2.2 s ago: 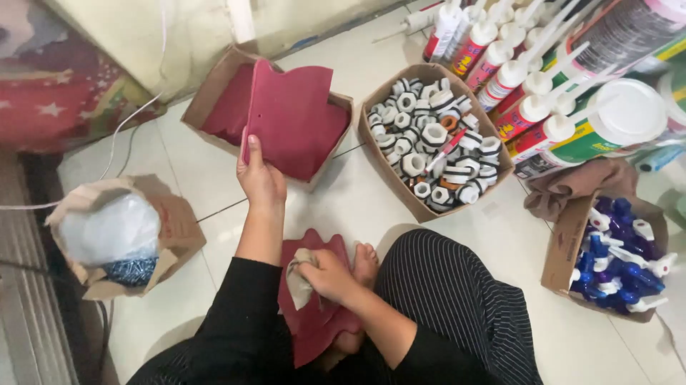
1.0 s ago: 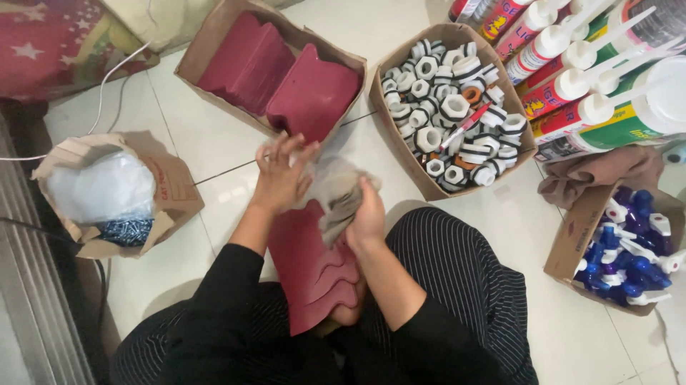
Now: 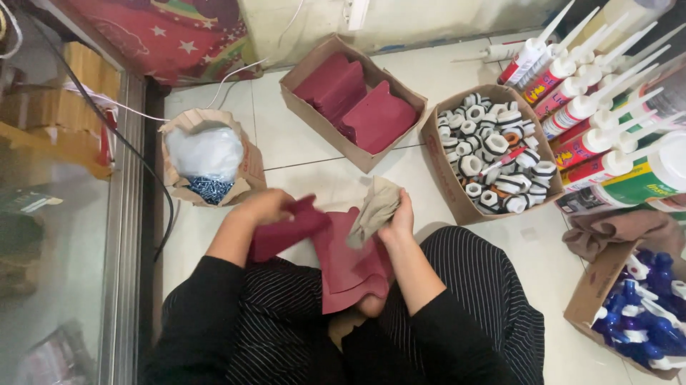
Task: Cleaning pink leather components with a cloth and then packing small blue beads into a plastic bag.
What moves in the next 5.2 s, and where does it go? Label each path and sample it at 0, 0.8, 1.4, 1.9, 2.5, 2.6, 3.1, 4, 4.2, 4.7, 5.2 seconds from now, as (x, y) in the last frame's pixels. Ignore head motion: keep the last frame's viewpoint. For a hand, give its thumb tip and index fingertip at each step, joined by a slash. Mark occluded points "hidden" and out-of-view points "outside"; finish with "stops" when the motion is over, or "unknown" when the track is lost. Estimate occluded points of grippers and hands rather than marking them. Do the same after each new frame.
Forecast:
beige cleaning cloth: (374, 211) (335, 244) (342, 233) (337, 252) (326, 248) (348, 223) (302, 269) (290, 269) (302, 268) (351, 229) (355, 210)
pink wavy-edged piece: (287, 228) (327, 233) (328, 230) (303, 220) (318, 226) (325, 245) (302, 279) (312, 306) (284, 268) (321, 223) (330, 38)
left hand: (292, 219)/(292, 209) (310, 257)/(315, 235) (318, 263)/(322, 237) (298, 248)/(295, 234) (320, 274)/(320, 262) (327, 279)/(329, 268) (278, 250)/(290, 232) (257, 252)/(278, 230) (226, 239)/(242, 224) (291, 203)/(304, 207) (303, 58)/(318, 37)
right hand: (405, 188)/(389, 186) (311, 251)/(299, 222) (315, 241)/(307, 220) (333, 261)/(321, 263) (320, 249)/(326, 222) (342, 221)/(345, 198) (308, 288)/(313, 311) (292, 294)/(271, 277) (308, 331)/(289, 269) (336, 233)/(342, 235) (338, 210)/(362, 203)

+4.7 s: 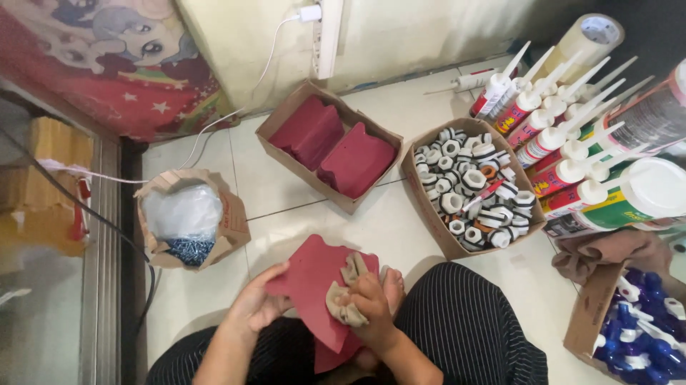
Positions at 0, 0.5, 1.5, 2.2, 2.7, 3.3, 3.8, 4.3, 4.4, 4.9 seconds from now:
beige cleaning cloth: (346, 294) (350, 261) (341, 272) (380, 254) (377, 260) (360, 267) (321, 298) (361, 257) (363, 256) (309, 291)
pink wavy-edged piece: (315, 287) (302, 102) (309, 117) (298, 124) stops
pink wavy-edged piece: (362, 267) (362, 267) (362, 267) (362, 267) (332, 301) (316, 324) (323, 297) (300, 334) (296, 337) (283, 289)
left hand: (282, 266)/(296, 267) (279, 121)/(292, 99) (315, 140)/(315, 116) (330, 203)/(323, 184) (335, 272)/(329, 261) (314, 292)/(306, 265) (310, 324)/(302, 293) (297, 365)/(306, 314) (281, 383)/(315, 315) (280, 292)/(284, 280)
right hand: (332, 302)/(338, 302) (333, 265)/(356, 252) (340, 270)/(337, 268) (396, 248)/(381, 242) (403, 251)/(394, 251) (350, 275)/(365, 248) (298, 331)/(285, 303) (350, 259)/(354, 255) (352, 260)/(359, 255) (291, 319)/(280, 296)

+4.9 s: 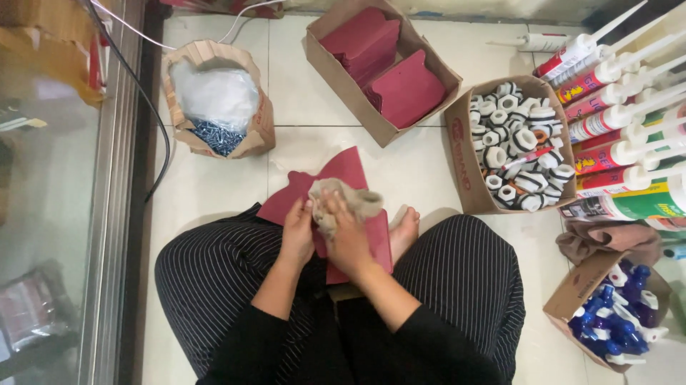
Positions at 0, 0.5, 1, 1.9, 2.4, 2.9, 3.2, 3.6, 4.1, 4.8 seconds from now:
beige cleaning cloth: (343, 204) (337, 218) (387, 187) (354, 218) (347, 212) (347, 206) (366, 215) (357, 196) (354, 227) (363, 220)
pink wavy-edged piece: (338, 187) (312, 185) (346, 227) (344, 186) (317, 172) (361, 185) (350, 244) (384, 270) (336, 59) (350, 41)
left hand: (308, 201)/(312, 191) (278, 195)/(273, 181) (320, 211)/(326, 204) (290, 191)/(298, 184) (267, 192)/(270, 178) (312, 212)/(321, 201) (334, 237)/(345, 240) (368, 259)/(377, 218) (346, 72)/(352, 60) (392, 107)/(398, 66)
right hand: (319, 227)/(313, 202) (318, 238)/(316, 207) (377, 184)/(380, 191) (317, 244)/(312, 212) (357, 210)/(359, 191) (314, 231)/(319, 192) (375, 187)/(382, 162) (373, 191)/(365, 197) (358, 199)/(345, 215) (359, 204)/(362, 220)

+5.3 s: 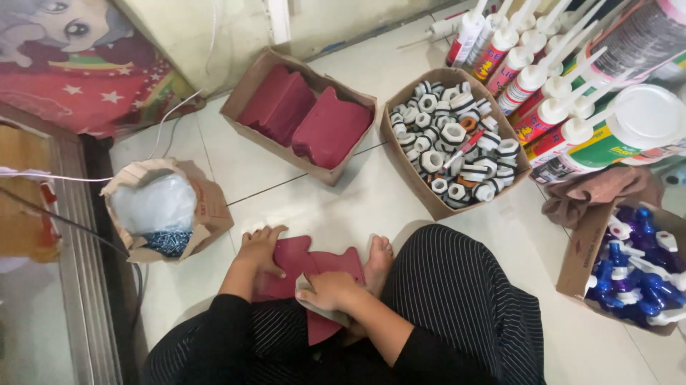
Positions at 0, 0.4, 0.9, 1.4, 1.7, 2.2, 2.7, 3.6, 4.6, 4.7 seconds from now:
beige cleaning cloth: (314, 299) (325, 271) (319, 263) (298, 271) (273, 301) (266, 314) (263, 323) (267, 291) (272, 338) (266, 343)
pink wavy-edged piece: (284, 267) (287, 256) (286, 248) (311, 297) (328, 269) (312, 258) (265, 240) (295, 258) (287, 285) (290, 277)
left hand: (278, 279)/(284, 227) (273, 283)/(268, 238) (261, 286)/(255, 259) (289, 331)/(283, 286) (292, 323)/(300, 304) (286, 317)/(279, 275) (248, 283)/(257, 271) (289, 316)/(281, 279) (226, 289)/(238, 267) (229, 288)/(242, 270)
right hand: (298, 291)/(313, 281) (307, 265)/(326, 251) (309, 266)/(322, 235) (302, 279)/(287, 271) (279, 299)/(261, 296) (274, 313)/(251, 311) (278, 322)/(254, 318) (277, 294)/(256, 267) (270, 359)/(241, 336) (271, 383)/(234, 340)

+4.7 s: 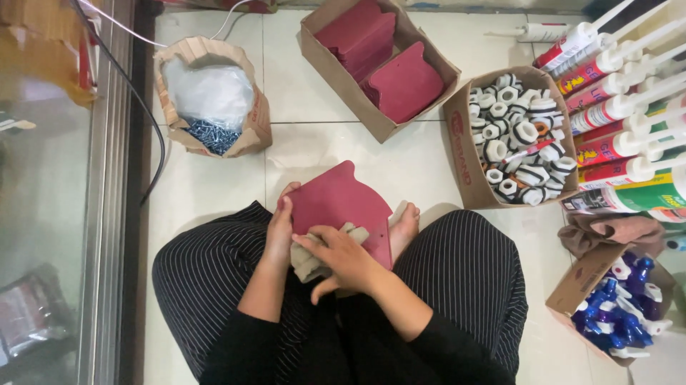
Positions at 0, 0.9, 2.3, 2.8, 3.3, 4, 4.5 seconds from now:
beige cleaning cloth: (319, 252) (349, 222) (492, 172) (472, 168) (457, 166) (443, 179) (372, 227)
pink wavy-edged piece: (334, 209) (370, 212) (427, 135) (436, 76) (438, 76) hidden hidden
pink wavy-edged piece: (377, 246) (377, 246) (377, 246) (377, 246) (377, 246) (361, 198) (379, 213)
left hand: (284, 198)/(297, 186) (305, 211)/(330, 206) (387, 122)/(389, 105) (402, 73)/(417, 49) (420, 118)/(427, 90) (358, 175)/(338, 174) (362, 263)/(365, 212)
right hand: (313, 291)/(294, 240) (326, 212)/(321, 206) (494, 176)/(517, 169) (479, 164)/(487, 155) (468, 159)/(469, 151) (459, 172)/(459, 160) (374, 252)/(366, 228)

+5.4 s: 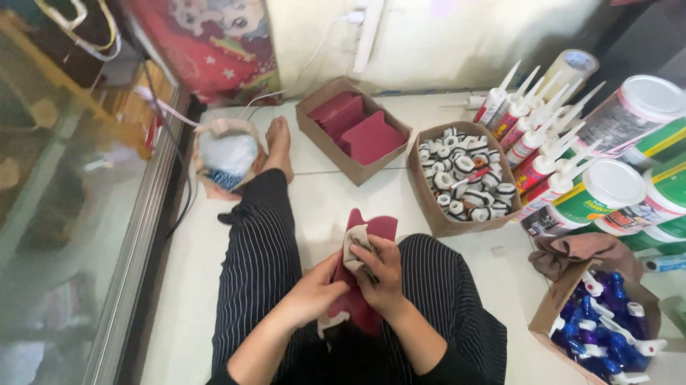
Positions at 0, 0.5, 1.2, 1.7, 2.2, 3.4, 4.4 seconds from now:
beige cleaning cloth: (358, 251) (369, 206) (374, 126) (400, 129) (392, 147) (345, 179) (351, 183)
pink wavy-edged piece: (362, 273) (377, 214) (365, 141) (368, 142) (360, 166) (363, 136) (342, 105)
left hand: (342, 287)/(359, 252) (357, 231)/(374, 212) (372, 109)/(380, 119) (364, 126)/(370, 125) (361, 144)/(365, 141) (289, 118)/(291, 111) (324, 124)/(321, 103)
right hand: (351, 265)/(353, 246) (367, 227)/(367, 206) (360, 147)/(367, 127) (392, 145)/(393, 130) (398, 157)/(396, 141) (354, 177)/(345, 171) (366, 158)/(352, 171)

